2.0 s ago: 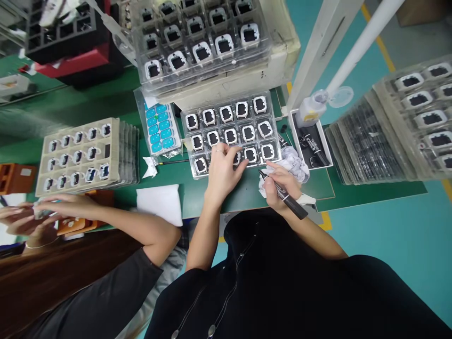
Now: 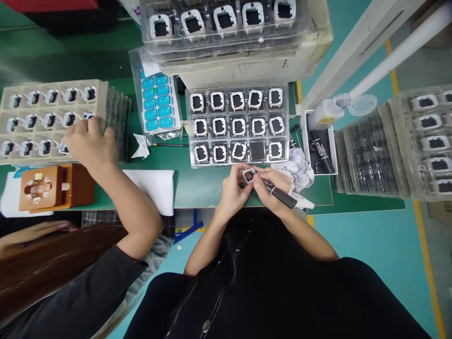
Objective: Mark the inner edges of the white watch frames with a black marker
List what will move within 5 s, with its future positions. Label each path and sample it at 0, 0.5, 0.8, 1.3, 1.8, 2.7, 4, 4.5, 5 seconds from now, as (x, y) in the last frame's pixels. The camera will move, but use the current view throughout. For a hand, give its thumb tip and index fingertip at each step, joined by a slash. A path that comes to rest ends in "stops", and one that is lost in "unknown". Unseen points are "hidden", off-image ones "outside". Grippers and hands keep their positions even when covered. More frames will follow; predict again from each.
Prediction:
black marker: (279, 193) (277, 193) (277, 193) (275, 196) (274, 194) (273, 193) (292, 201) (325, 208) (326, 216)
white watch frame: (249, 175) (249, 175) (249, 175) (249, 176) (249, 175) (249, 174) (251, 176) (261, 162) (260, 158)
left hand: (220, 178)/(214, 168) (219, 179)/(215, 168) (219, 179)/(215, 168) (219, 179)/(215, 168) (219, 179)/(215, 167) (219, 178)/(215, 167) (227, 180)/(216, 167) (233, 169)/(225, 151) (233, 154)/(236, 141)
right hand: (220, 173)/(218, 178) (217, 174)/(218, 178) (218, 174)/(218, 177) (218, 176)/(217, 179) (220, 173)/(217, 180) (218, 174)/(217, 180) (235, 177)/(237, 179) (273, 179)/(273, 182) (270, 179)/(267, 182)

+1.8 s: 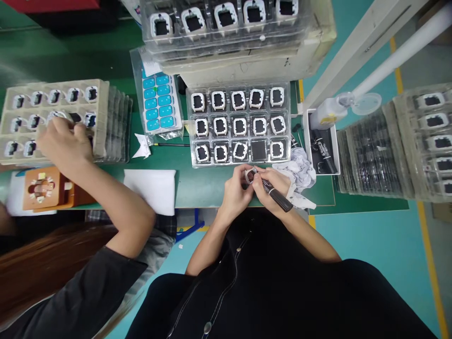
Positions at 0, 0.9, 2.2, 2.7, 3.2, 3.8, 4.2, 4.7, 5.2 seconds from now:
black marker: (276, 195) (275, 193) (295, 201) (328, 209) (329, 217) (332, 219) (330, 219) (290, 200) (285, 206)
white watch frame: (250, 175) (250, 175) (253, 176) (263, 162) (262, 158) (259, 157) stops
white watch frame: (277, 149) (277, 149) (277, 149) (277, 149) (277, 149) (265, 169) (257, 184) (255, 184) (254, 186)
left hand: (220, 179)/(216, 167) (220, 178)/(216, 167) (228, 180)/(217, 167) (234, 169)/(226, 151) (234, 154)/(237, 140) (243, 154)/(245, 156) (232, 176)/(215, 164) (231, 187)/(220, 172) (228, 185)/(222, 174)
right hand: (221, 173)/(218, 180) (219, 173)/(218, 180) (237, 177)/(238, 180) (275, 179)/(274, 182) (272, 179)/(269, 182) (276, 178)/(274, 183) (270, 182)/(269, 185) (231, 177)/(232, 182) (229, 180)/(228, 185)

